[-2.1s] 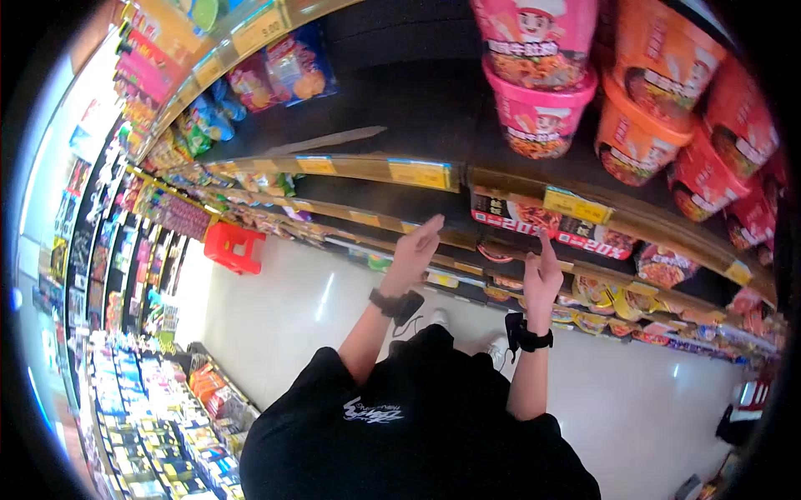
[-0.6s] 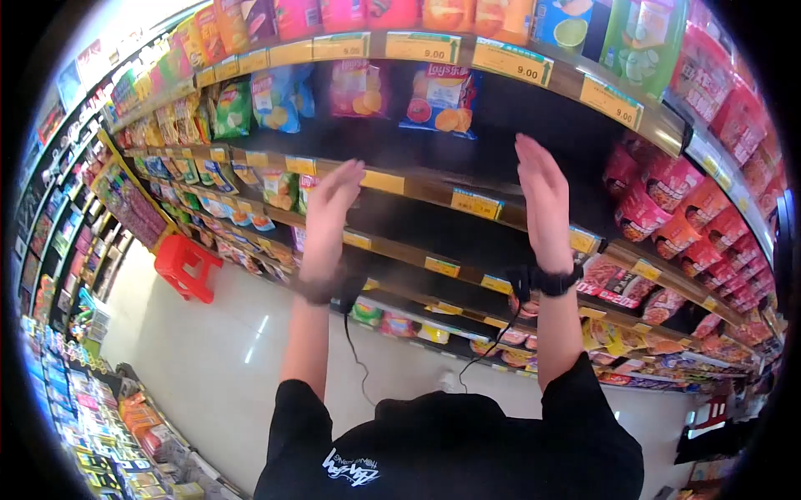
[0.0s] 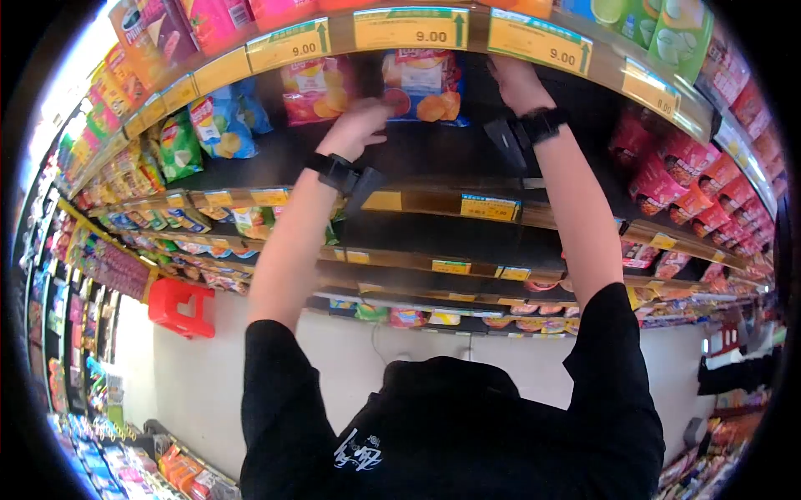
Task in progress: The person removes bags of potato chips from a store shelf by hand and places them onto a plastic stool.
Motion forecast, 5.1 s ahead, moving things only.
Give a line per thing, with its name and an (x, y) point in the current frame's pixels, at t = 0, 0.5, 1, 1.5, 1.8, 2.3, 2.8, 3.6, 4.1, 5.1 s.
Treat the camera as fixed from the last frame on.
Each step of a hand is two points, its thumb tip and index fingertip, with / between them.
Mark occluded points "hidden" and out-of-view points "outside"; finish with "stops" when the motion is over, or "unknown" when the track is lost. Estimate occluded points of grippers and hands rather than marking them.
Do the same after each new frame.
dark blue Lay's chip bag: (423, 87) (423, 87) (421, 98) (420, 131) (393, 231) (283, 343) (182, 374) (134, 325) (120, 318) (129, 292)
left hand: (387, 108)/(384, 101) (393, 126)/(383, 119) (372, 128)/(369, 122) (317, 178)/(329, 168) (324, 298)/(331, 290) (269, 400)/(271, 393) (188, 417)/(192, 412) (133, 362)/(136, 361) (118, 348)/(122, 348) (121, 312)/(124, 312)
right hand: (484, 39)/(483, 30) (491, 25)/(492, 20) (472, 39)/(473, 36) (483, 63)/(481, 58) (449, 146)/(453, 133) (285, 292)/(284, 280) (161, 343)/(163, 338) (128, 295)/(129, 293) (115, 293)/(117, 292) (131, 273)/(133, 272)

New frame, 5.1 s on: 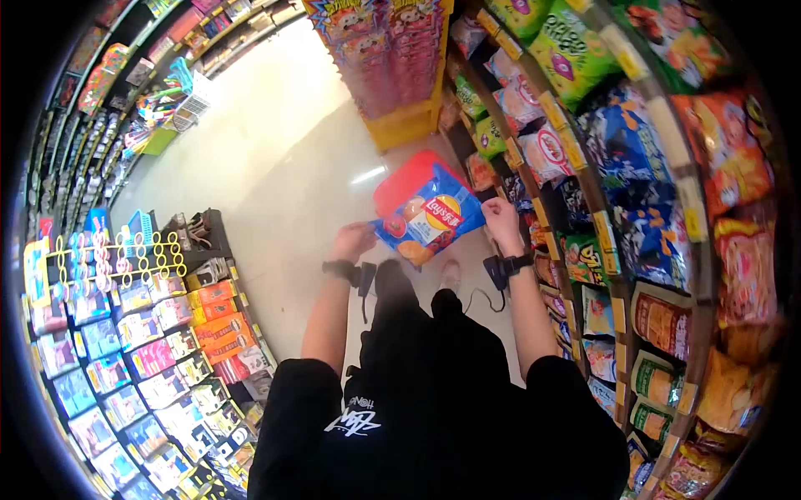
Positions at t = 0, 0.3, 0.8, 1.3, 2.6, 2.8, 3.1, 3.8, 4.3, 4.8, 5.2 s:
dark blue Lay's chip bag: (431, 217) (411, 194) (414, 181) stops
left hand: (366, 226)/(371, 226) (365, 196)/(368, 199) (380, 193)/(378, 194) (354, 223)/(353, 225) (530, 356)/(527, 355) (570, 419)/(570, 415) (595, 461)/(595, 460) outside outside outside outside
right hand: (480, 204)/(483, 204) (450, 176)/(454, 178) (451, 171)/(454, 171) (456, 235)/(456, 234) (511, 499)/(514, 495) outside outside outside outside outside unknown

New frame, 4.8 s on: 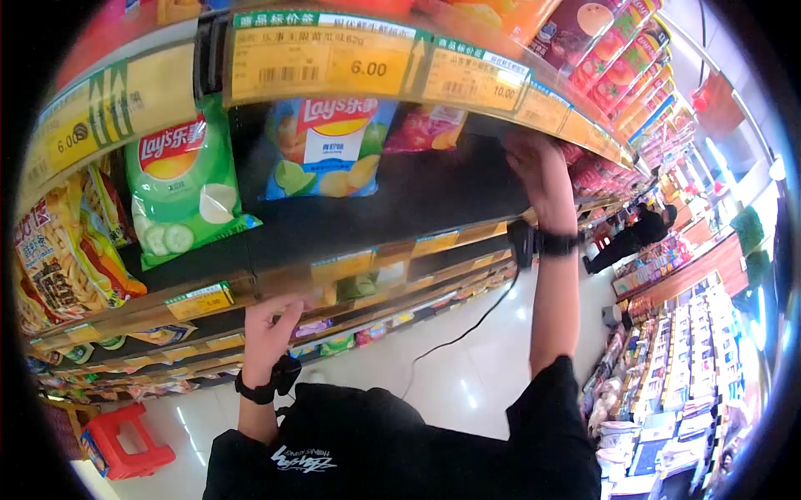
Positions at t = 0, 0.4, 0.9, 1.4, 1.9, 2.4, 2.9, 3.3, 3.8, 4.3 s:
pink Lay's chip bag: (427, 129) (427, 129) (455, 145) (556, 224) (526, 325) (382, 431) outside outside outside hidden
left hand: (298, 305)/(307, 302) (277, 317)/(285, 312) (308, 376)/(317, 368) (451, 356)/(451, 348) (501, 376)/(495, 359) outside/(359, 489) outside outside unknown
right hand: (537, 136)/(523, 125) (480, 73)/(475, 67) (516, 97)/(517, 85) (598, 199)/(592, 194) (589, 301)/(586, 304) (450, 404)/(447, 404) outside/(263, 497) outside (121, 499)/(123, 498) unknown

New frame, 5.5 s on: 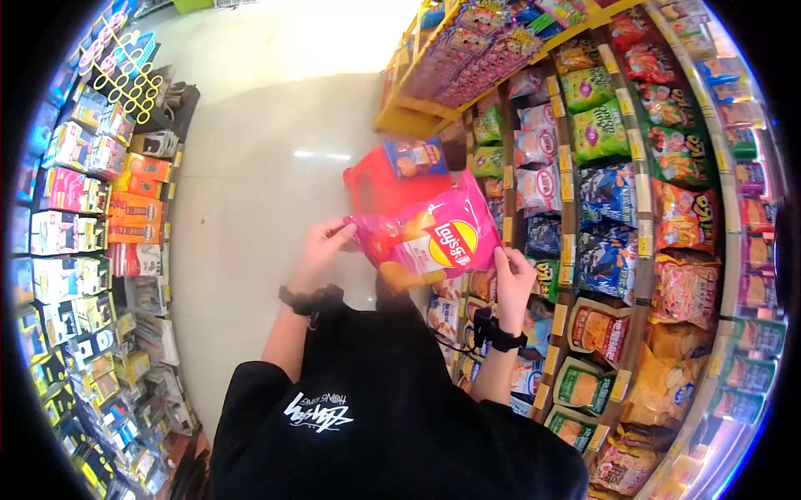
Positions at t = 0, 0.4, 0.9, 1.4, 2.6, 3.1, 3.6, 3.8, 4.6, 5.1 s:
pink Lay's chip bag: (429, 237) (445, 190) (449, 193) (420, 201) (420, 193) stops
left hand: (354, 227)/(364, 226) (386, 187)/(388, 191) (410, 182)/(408, 187) (399, 186)/(393, 187) (397, 179)/(391, 178) (385, 139)/(383, 141) (424, 109)/(426, 114) (462, 132)/(464, 136) (506, 404)/(502, 407) (502, 461)/(499, 463)
right hand: (497, 252)/(494, 254) (492, 194)/(489, 198) (480, 202)/(476, 207) (446, 222)/(445, 228) (448, 213)/(448, 214) (479, 216)/(478, 219) (517, 296)/(512, 294) (530, 347)/(528, 344) outside outside

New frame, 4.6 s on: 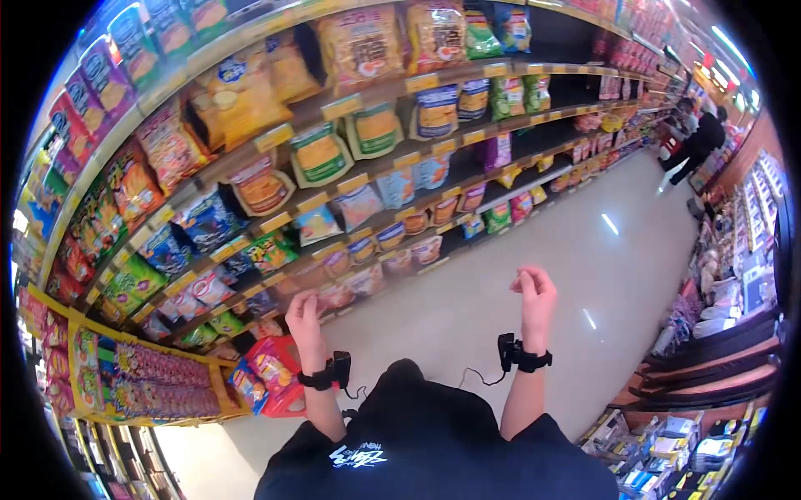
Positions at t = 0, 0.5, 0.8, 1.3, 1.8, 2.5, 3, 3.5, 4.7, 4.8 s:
light blue lime Lay's chip bag: (512, 29) (512, 29) (512, 29) (512, 29) (512, 29) (517, 32) (557, 50) (577, 117) (515, 317) (496, 327)
left hand: (312, 295)/(319, 293) (401, 220)/(407, 219) (439, 154)/(443, 155) (516, 90)/(517, 88) (522, 44)/(516, 37) (515, 53)/(505, 49) (557, 66)/(550, 63) (596, 142)/(582, 141) (550, 381)/(547, 381) (535, 390)/(532, 389)
right hand: (524, 273)/(519, 272) (562, 219)/(556, 219) (568, 157)/(563, 156) (600, 123)/(598, 122) (569, 37)/(563, 37) (532, 12)/(529, 9) (568, 35)/(566, 36) (579, 89)/(580, 94) (498, 250)/(499, 249) (474, 262)/(477, 260)

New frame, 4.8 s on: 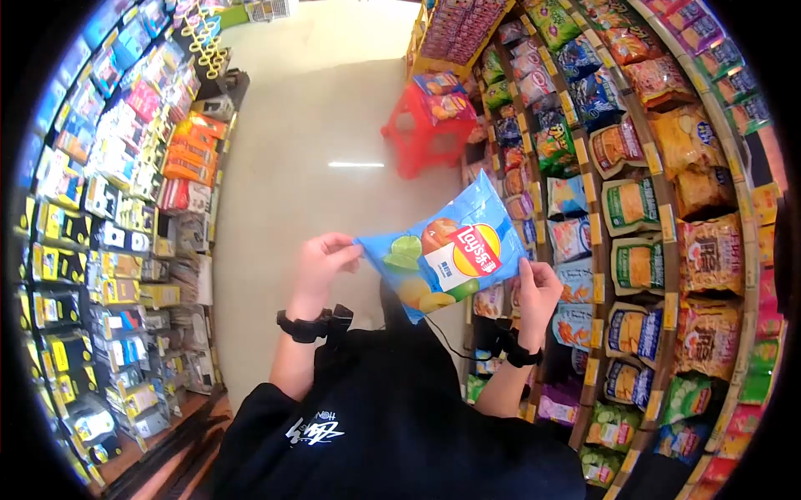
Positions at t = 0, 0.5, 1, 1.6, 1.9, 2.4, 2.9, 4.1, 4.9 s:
light blue lime Lay's chip bag: (448, 251) (468, 126) (445, 68) (454, 49) (454, 61) (446, 76) stops
left hand: (357, 248)/(358, 248) (400, 113)/(399, 113) (393, 50)/(393, 52) (413, 34)/(413, 37) (415, 50)/(416, 54) (419, 67)/(418, 69) (421, 74)/(414, 77) (400, 68)/(398, 73) (489, 145)/(487, 152)
right hand: (523, 261)/(521, 269) (522, 140)/(524, 150) (494, 83)/(498, 93) (491, 61)/(494, 69) (486, 68)/(489, 75) (474, 83)/(476, 89) (475, 84)/(475, 89) (514, 110)/(513, 114) (454, 248)/(456, 248)

